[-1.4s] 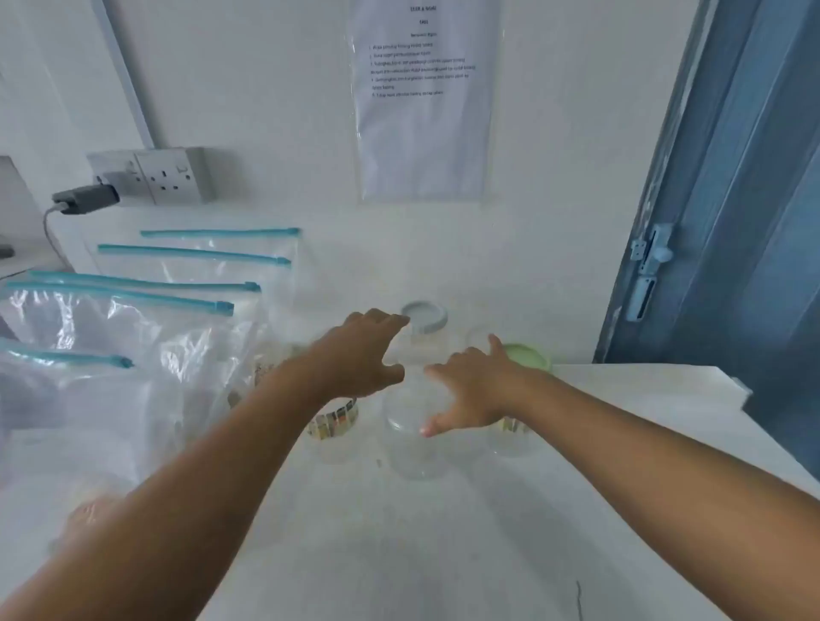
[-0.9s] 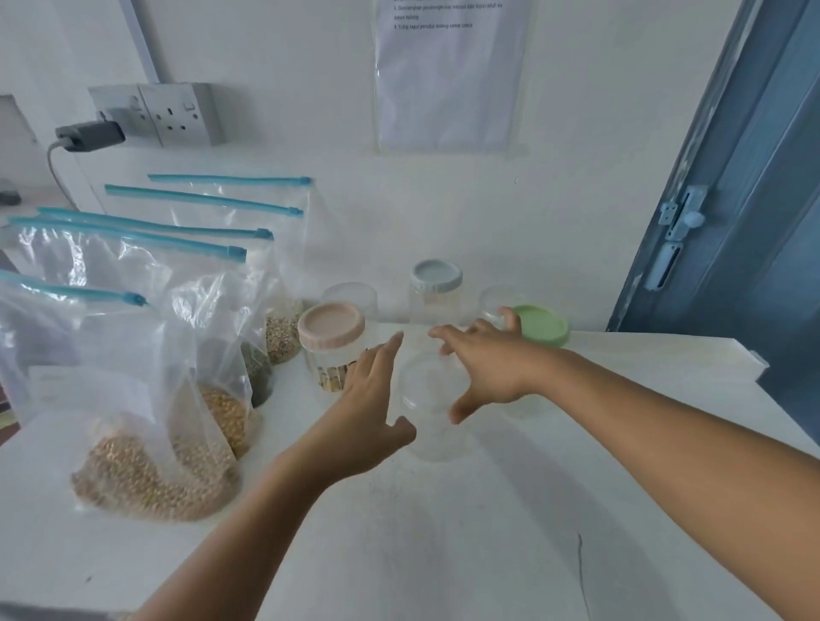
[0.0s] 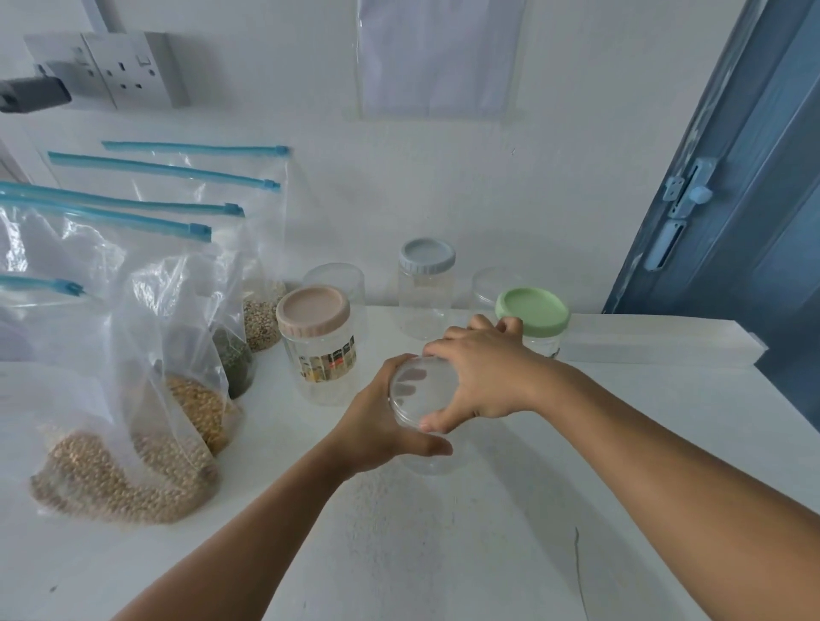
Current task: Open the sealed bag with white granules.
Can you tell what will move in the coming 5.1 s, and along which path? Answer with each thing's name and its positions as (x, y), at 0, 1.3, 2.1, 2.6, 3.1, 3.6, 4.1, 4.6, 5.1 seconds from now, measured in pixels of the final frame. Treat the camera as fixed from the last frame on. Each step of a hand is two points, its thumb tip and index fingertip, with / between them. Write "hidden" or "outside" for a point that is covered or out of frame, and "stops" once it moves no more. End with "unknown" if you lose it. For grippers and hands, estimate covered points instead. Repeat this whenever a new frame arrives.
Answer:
transparent plastic jar: (427, 417) (428, 419) (416, 414) (406, 410) (392, 419) (394, 429) stops
clear round jar lid: (427, 391) (428, 392) (482, 370) (484, 446) (478, 450) stops
zip bag of whitish granules: (83, 407) (83, 407) (83, 407) (83, 407) (83, 407) (83, 407) outside outside outside
left hand: (450, 449)/(424, 359) (454, 451)/(425, 359) (434, 450)/(406, 361) (426, 451)/(399, 363) (404, 463)/(387, 373) (308, 516)/(306, 388) outside/(59, 256) (33, 295)/(76, 284) (8, 290)/(59, 278)
right hand: (415, 424)/(423, 355) (428, 437)/(424, 360) (462, 426)/(482, 326) (471, 479)/(508, 409) (402, 442)/(421, 367) (371, 400)/(393, 327) (68, 322)/(97, 294) (130, 299)/(126, 292) (123, 296)/(127, 267)

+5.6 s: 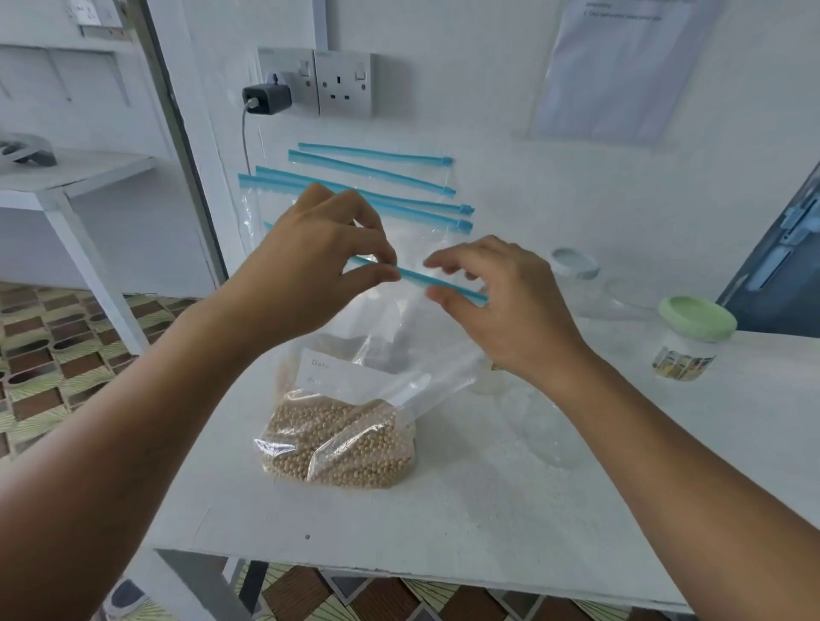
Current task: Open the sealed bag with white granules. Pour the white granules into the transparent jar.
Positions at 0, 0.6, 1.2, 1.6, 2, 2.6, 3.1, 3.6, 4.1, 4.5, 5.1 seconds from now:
zip bag of whitish granules: (359, 374) (357, 368) (373, 377) (438, 364) (533, 382) (538, 393) (548, 394) (539, 395) (535, 381) (549, 355) (481, 343)
left hand: (401, 268)/(395, 259) (316, 249)/(305, 220) (426, 243)/(421, 291) (466, 217)/(467, 242) (526, 235)/(522, 259) (459, 255)/(447, 274) (512, 250)/(494, 284) (525, 270)/(526, 313) (438, 456)/(453, 451) (412, 430)/(425, 420) (316, 365)/(333, 348)
right hand: (427, 289)/(430, 260) (443, 295)/(444, 299) (434, 296)/(437, 303) (491, 260)/(490, 265) (558, 252)/(544, 278) (601, 279)/(567, 282) (529, 244)/(509, 260) (507, 256)/(510, 278) (545, 237)/(503, 231) (571, 199)/(538, 192) (556, 214)/(534, 199)

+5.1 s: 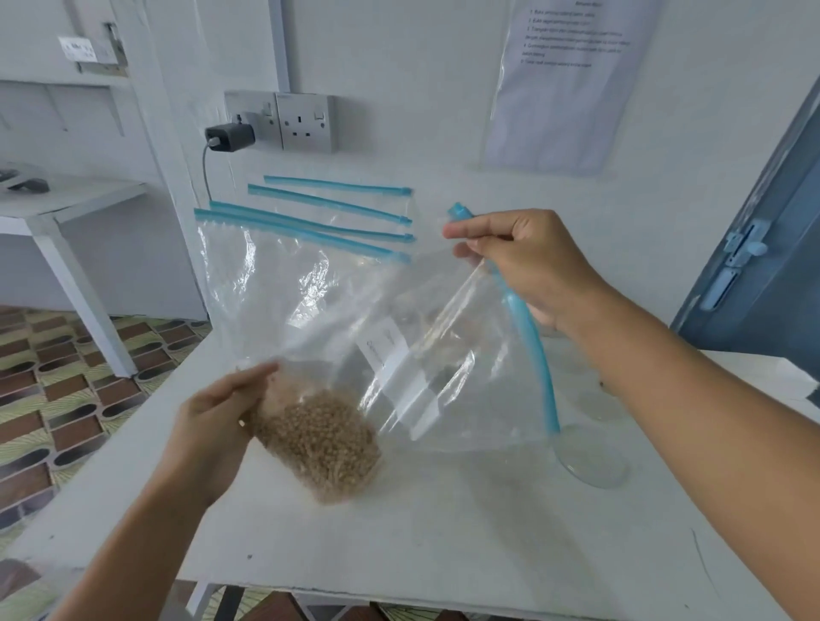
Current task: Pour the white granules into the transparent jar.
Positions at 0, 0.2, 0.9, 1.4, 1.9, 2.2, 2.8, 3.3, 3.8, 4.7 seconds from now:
zip bag of whitish granules: (404, 365) (390, 374) (389, 381) (386, 377) (385, 380) (384, 378) (381, 382) (373, 386) (370, 390) (370, 408)
left hand: (262, 386)/(276, 370) (263, 380)/(272, 357) (266, 391)/(266, 390) (241, 385)/(247, 375) (223, 381)/(236, 366) (224, 379)/(235, 372) (242, 378)/(259, 370) (242, 369)/(255, 358) (240, 376)/(253, 364) (273, 431)/(277, 410)
right hand: (477, 245)/(449, 232) (472, 271)/(448, 261) (481, 285)/(459, 269) (482, 278)/(459, 262) (483, 282)/(459, 268) (482, 279)/(456, 266) (478, 290)/(457, 281) (473, 297)/(453, 287) (475, 305)/(454, 293) (463, 355)/(442, 345)

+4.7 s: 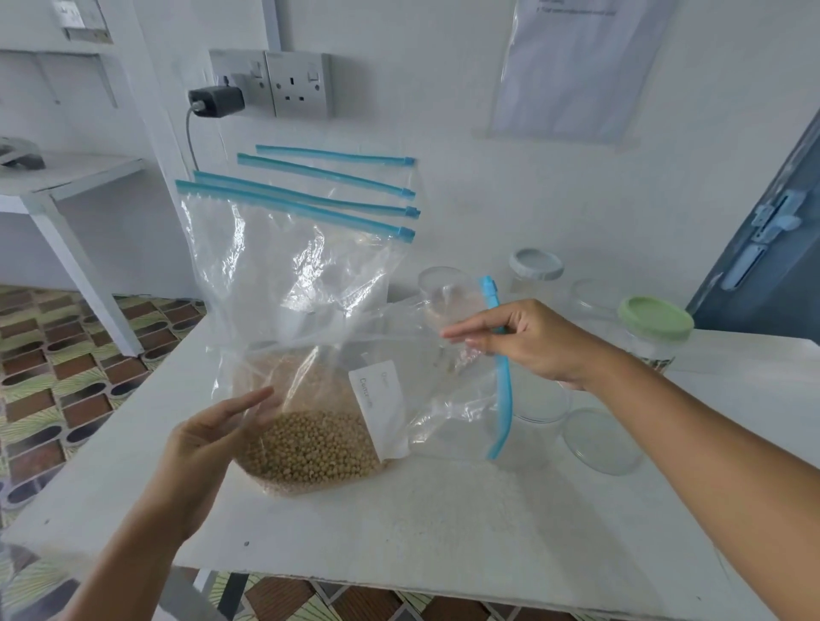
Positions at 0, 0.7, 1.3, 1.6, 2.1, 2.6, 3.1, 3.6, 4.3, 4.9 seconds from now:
zip bag of whitish granules: (369, 394) (363, 365) (386, 286) (419, 285) (416, 284) (430, 286) (431, 269) (441, 277) stops
left hand: (266, 419)/(272, 396) (261, 403)/(255, 362) (274, 293)/(264, 251) (330, 271)/(307, 238) (314, 255)/(318, 228) (337, 252)/(346, 221) (337, 223)/(337, 193) (355, 228)/(353, 200) (350, 225)/(351, 198) (346, 208)/(347, 182)
right hand: (468, 339)/(445, 328) (451, 312)/(440, 280) (505, 216)/(499, 189) (539, 234)/(531, 211) (545, 243)/(536, 222) (556, 256)/(549, 237) (565, 241)/(556, 223) (563, 253)/(556, 235) (561, 252)/(549, 234) (562, 245)/(554, 228)

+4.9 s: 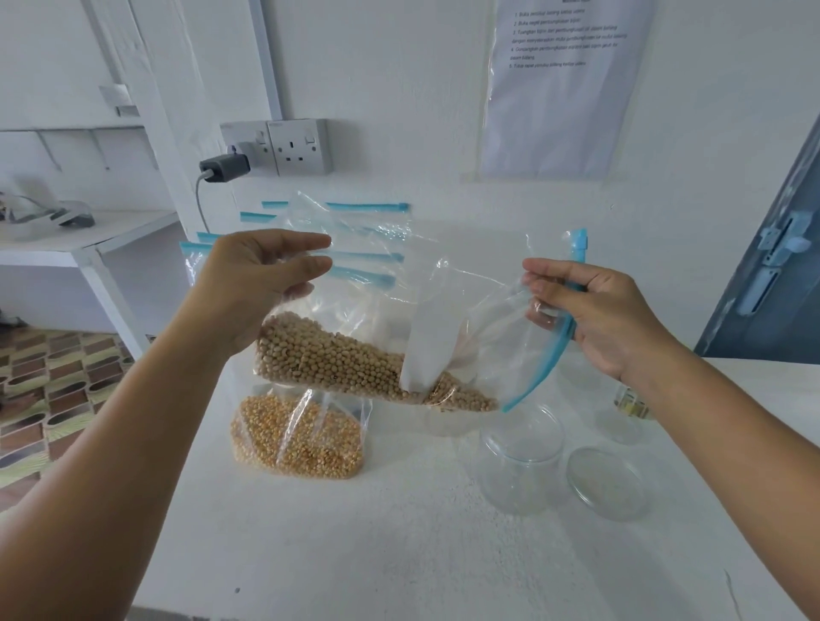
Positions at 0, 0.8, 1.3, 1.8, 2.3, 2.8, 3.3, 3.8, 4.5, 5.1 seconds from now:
zip bag of whitish granules: (413, 320) (422, 325) (429, 325) (428, 324) (432, 333) (431, 328) (423, 313) (420, 306) (425, 307) (425, 311)
left hand: (323, 262)/(324, 238) (340, 264)/(346, 247) (351, 260)/(356, 241) (351, 258)/(356, 243) (356, 274)/(363, 260) (364, 261)/(374, 246) (351, 244)/(360, 229) (357, 227)/(365, 214) (363, 229)/(371, 215) (364, 232)/(372, 221)
right hand: (537, 284)/(528, 268) (551, 303)/(543, 286) (554, 308)/(548, 291) (551, 312)/(540, 295) (554, 324)/(541, 311) (541, 376)/(523, 339) (541, 340)/(527, 320) (530, 339)/(513, 324) (531, 348)/(519, 328) (528, 348)/(518, 331)

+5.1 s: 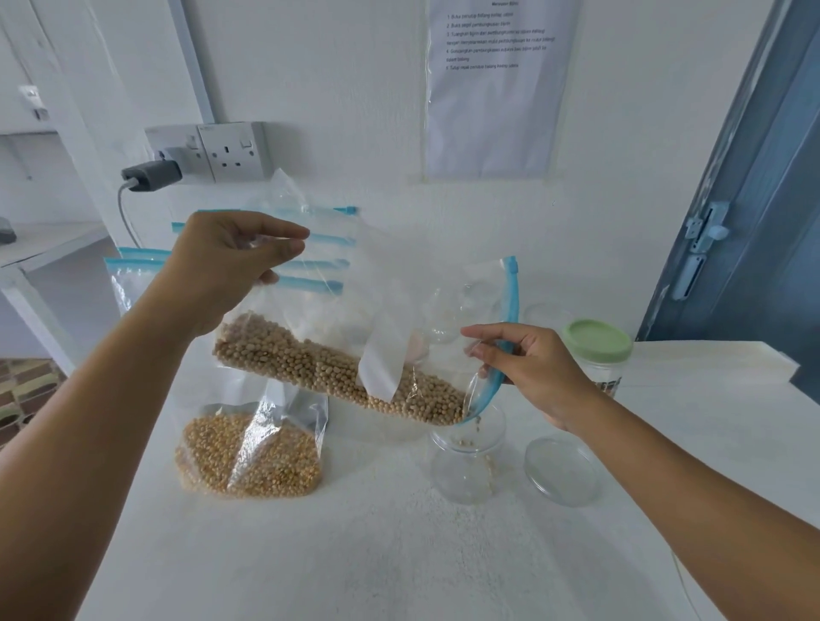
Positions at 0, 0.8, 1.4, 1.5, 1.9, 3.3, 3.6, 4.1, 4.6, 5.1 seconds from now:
zip bag of whitish granules: (370, 318) (371, 314) (366, 305) (369, 307) (368, 304) (369, 300) (365, 297) (371, 302) (373, 305) (378, 303)
left hand: (300, 241)/(306, 229) (307, 233)/(311, 219) (300, 222)/(305, 208) (301, 226)/(305, 211) (310, 217)/(314, 203) (313, 210)/(316, 196) (307, 204)/(309, 191) (318, 210)/(320, 196) (325, 234)/(319, 205) (330, 226)/(326, 199)
right hand: (477, 348)/(466, 331) (471, 348)/(463, 332) (482, 354)/(468, 327) (482, 354)/(468, 327) (476, 359)/(466, 335) (477, 360)/(470, 336) (478, 356)/(465, 330) (476, 361)/(465, 337) stops

